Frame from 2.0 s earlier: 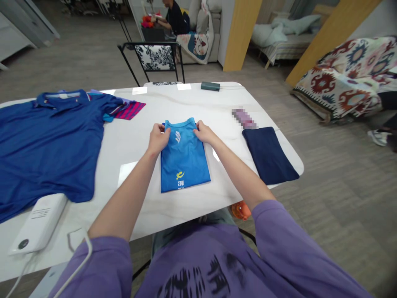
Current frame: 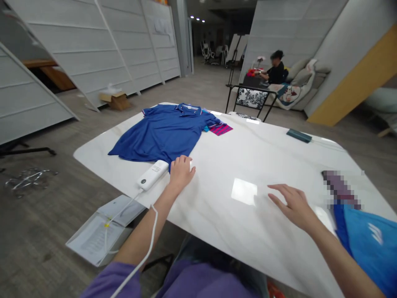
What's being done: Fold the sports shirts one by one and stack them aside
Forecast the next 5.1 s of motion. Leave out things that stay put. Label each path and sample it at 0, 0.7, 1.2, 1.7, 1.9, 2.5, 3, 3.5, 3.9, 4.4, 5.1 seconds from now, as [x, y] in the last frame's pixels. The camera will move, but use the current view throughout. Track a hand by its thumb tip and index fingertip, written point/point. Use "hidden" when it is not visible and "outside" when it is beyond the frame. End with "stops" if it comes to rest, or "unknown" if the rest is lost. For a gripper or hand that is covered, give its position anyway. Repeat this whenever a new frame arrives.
royal blue polo shirt: [164, 134] [165, 140] [171, 141] [220, 184] [227, 190] [226, 194] [230, 190] [233, 184] [242, 187] stops
left hand: [194, 167]/[193, 161] [173, 162]/[176, 161] [192, 157]/[196, 156] [300, 260]/[313, 259] [294, 241]/[299, 233] [209, 192]/[209, 176] [196, 198]/[197, 179] [192, 210]/[192, 189] [208, 173]/[207, 160] [232, 141]/[229, 133] [231, 137]/[229, 131]
right hand: [271, 196]/[269, 188] [209, 125]/[208, 123] [224, 118]/[224, 113] [294, 145]/[288, 145] [315, 172]/[305, 168] [299, 156]/[302, 156] [294, 159]/[302, 152] [281, 265]/[284, 230] [294, 206]/[297, 186] [279, 155]/[286, 151] [287, 152]/[293, 148]

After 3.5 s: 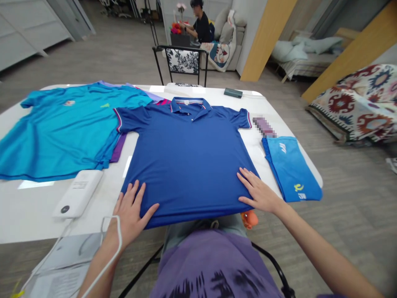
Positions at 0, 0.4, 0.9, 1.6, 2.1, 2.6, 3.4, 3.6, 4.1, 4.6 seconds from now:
royal blue polo shirt: [191, 157] [199, 157] [199, 157] [199, 157] [199, 157] [195, 154] [218, 156] [221, 157] [215, 153] [215, 153]
left hand: [154, 203]/[145, 183] [155, 159]/[150, 146] [176, 115]/[170, 108] [170, 110]/[165, 104] [136, 198]/[127, 201] [136, 210]/[135, 216] [223, 211]/[219, 201] [211, 189]/[214, 171] [208, 197]/[203, 171] [201, 196]/[200, 174]
right hand: [239, 199]/[236, 174] [237, 154]/[237, 136] [222, 116]/[227, 110] [227, 110]/[231, 105] [181, 112]/[182, 112] [126, 121]/[135, 115] unknown

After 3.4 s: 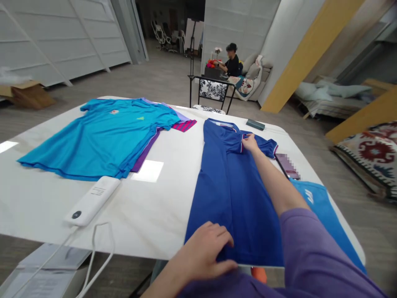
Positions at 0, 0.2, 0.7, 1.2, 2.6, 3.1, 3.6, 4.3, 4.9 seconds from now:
royal blue polo shirt: [234, 190] [237, 191] [234, 188] [234, 188] [231, 193] [224, 184] [216, 188] [218, 186] [207, 188]
left hand: [236, 269]/[233, 252] [225, 231]/[232, 211] [218, 240]/[218, 206] [210, 236]/[215, 209] [302, 269]/[297, 268] [235, 241]/[241, 229] [216, 263]/[229, 246] [221, 242]/[226, 217] [194, 255]/[206, 225]

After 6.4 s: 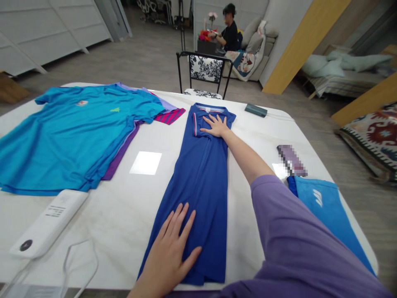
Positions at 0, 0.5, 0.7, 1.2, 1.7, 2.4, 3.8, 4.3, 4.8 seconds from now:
royal blue polo shirt: [198, 186] [198, 186] [198, 186] [205, 273] [211, 208] [209, 168] hidden [328, 238] [330, 235]
left hand: [195, 243]/[197, 212] [193, 278]/[194, 239] outside/[180, 264] outside [173, 173]/[173, 160] [204, 149]/[200, 140] unknown
right hand: [201, 129]/[204, 117] [215, 232]/[209, 206] outside/[218, 258] outside [259, 182]/[257, 183] [214, 144]/[218, 135] unknown

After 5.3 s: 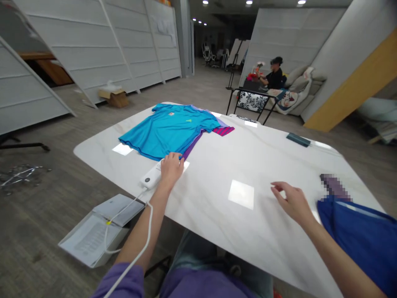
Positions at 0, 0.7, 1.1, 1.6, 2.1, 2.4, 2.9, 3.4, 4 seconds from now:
turquoise T-shirt with green logo: [167, 131] [164, 130] [166, 124] [207, 160] [249, 186] [249, 186] [246, 190] [244, 190] [243, 192]
left hand: [183, 160]/[182, 156] [165, 152]/[164, 154] [166, 143]/[165, 146] [242, 203]/[240, 204] [271, 248]/[270, 236] [200, 216]/[202, 205] [183, 214]/[183, 211] [179, 218]/[179, 215] [201, 207]/[204, 197]

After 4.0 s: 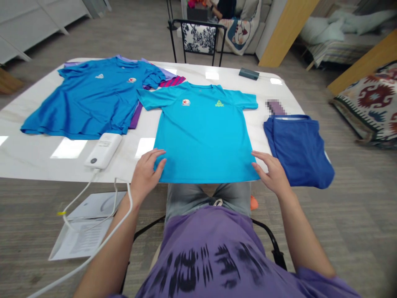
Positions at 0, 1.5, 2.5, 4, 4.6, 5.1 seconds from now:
turquoise T-shirt with green logo: [205, 134] [205, 134] [186, 138] [211, 138] [209, 134] [213, 132]
left hand: [164, 162]/[166, 153] [151, 149]/[146, 146] [152, 168]/[146, 161] [194, 162]/[195, 140] [194, 163]/[195, 141] [254, 178]/[256, 169]
right hand: [252, 167]/[249, 155] [226, 135]/[227, 133] [142, 78]/[144, 82] [188, 81]/[191, 81] [188, 79]/[186, 76] [255, 93]/[256, 93]

